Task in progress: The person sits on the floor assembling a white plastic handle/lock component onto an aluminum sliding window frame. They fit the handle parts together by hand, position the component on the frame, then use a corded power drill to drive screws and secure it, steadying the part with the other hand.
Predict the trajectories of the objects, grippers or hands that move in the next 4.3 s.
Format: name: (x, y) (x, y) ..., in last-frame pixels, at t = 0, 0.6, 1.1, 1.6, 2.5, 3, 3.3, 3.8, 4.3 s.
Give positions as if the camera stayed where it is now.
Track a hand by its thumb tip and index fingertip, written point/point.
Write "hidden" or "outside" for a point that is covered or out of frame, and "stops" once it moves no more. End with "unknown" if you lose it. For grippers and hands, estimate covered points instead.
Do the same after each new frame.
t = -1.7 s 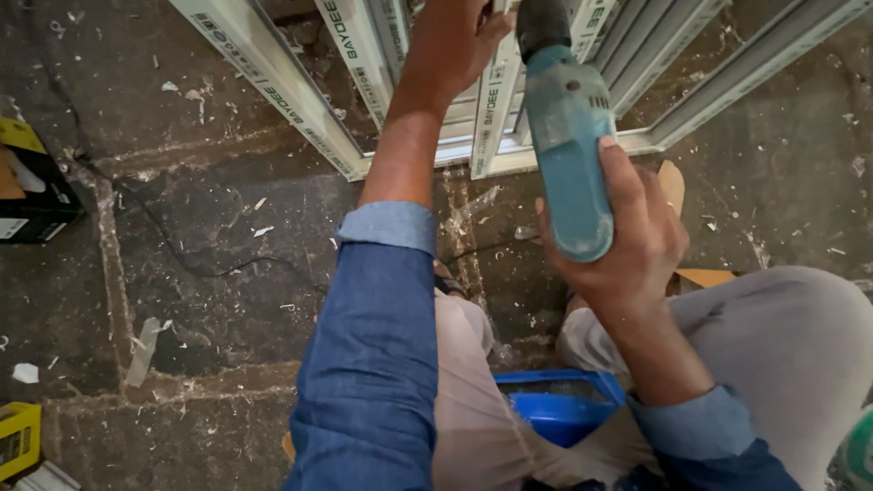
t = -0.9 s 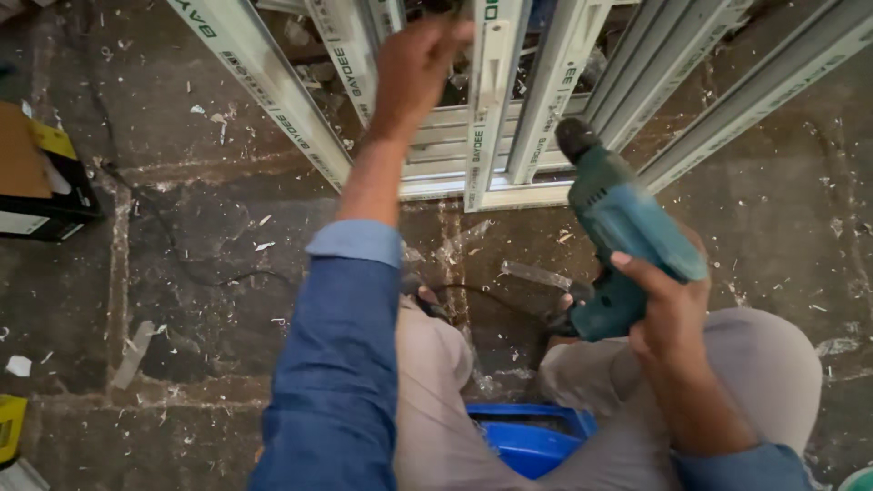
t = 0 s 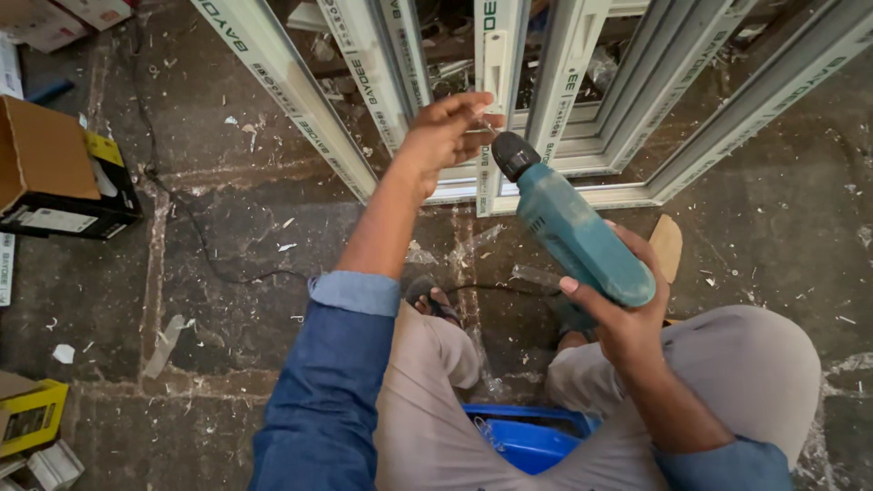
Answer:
teal corded power drill: (576, 235) (576, 236) (579, 233) (622, 219) (616, 221) (606, 223) (599, 226) (589, 229) (528, 246)
white sliding window sash with handle: (495, 95) (495, 95) (495, 95) (495, 95) (494, 113) (492, 117) (493, 116) (491, 117) (491, 106)
small metal screw: (483, 120) (485, 122) (494, 121) (558, 96) (546, 101) (532, 104) (528, 110) (518, 119) (498, 134)
left hand: (478, 104)/(490, 100) (483, 103)/(494, 103) (493, 102)/(506, 101) (483, 135)/(473, 111) (510, 100)/(479, 96) (508, 95)/(480, 95) (507, 95)/(479, 75) (508, 92)/(481, 81) (509, 91)/(479, 86)
right hand: (567, 286)/(607, 229) (568, 287)/(605, 232) (569, 284)/(611, 232) (609, 271)/(661, 222) (606, 272)/(653, 229) (596, 271)/(639, 229) (588, 275)/(635, 229) (578, 276)/(620, 226) (505, 284)/(553, 254)

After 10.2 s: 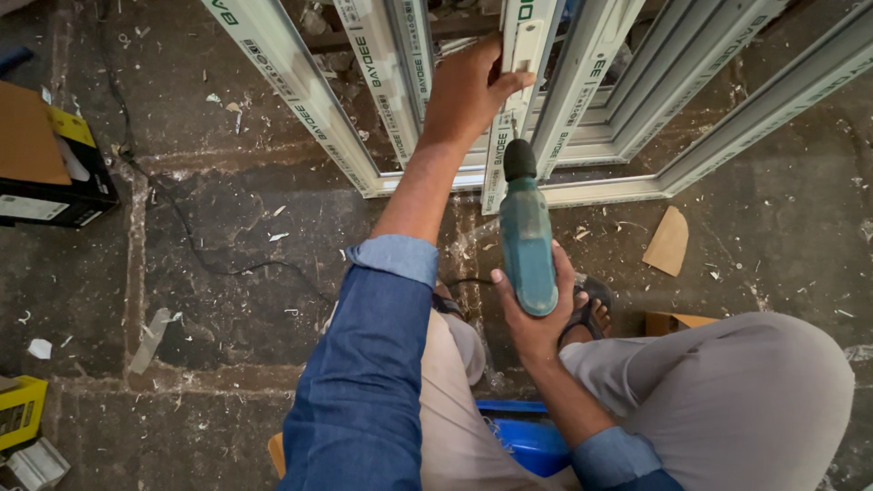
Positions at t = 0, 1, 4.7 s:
teal corded power drill: (527, 237) (528, 229) (529, 214)
right hand: (497, 277)/(551, 245) (500, 269)/(555, 237) (511, 261)/(556, 220)

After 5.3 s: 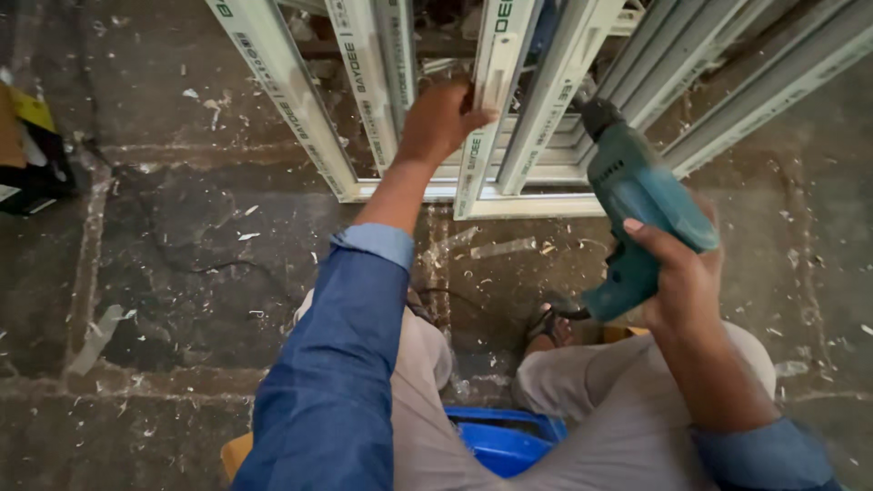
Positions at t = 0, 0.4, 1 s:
teal corded power drill: (638, 198) (623, 224) (612, 236)
left hand: (497, 112)/(474, 99) (476, 117)/(476, 96) (463, 117)/(461, 100)
right hand: (630, 230)/(657, 190) (622, 243)/(641, 212) (615, 246)/(622, 227)

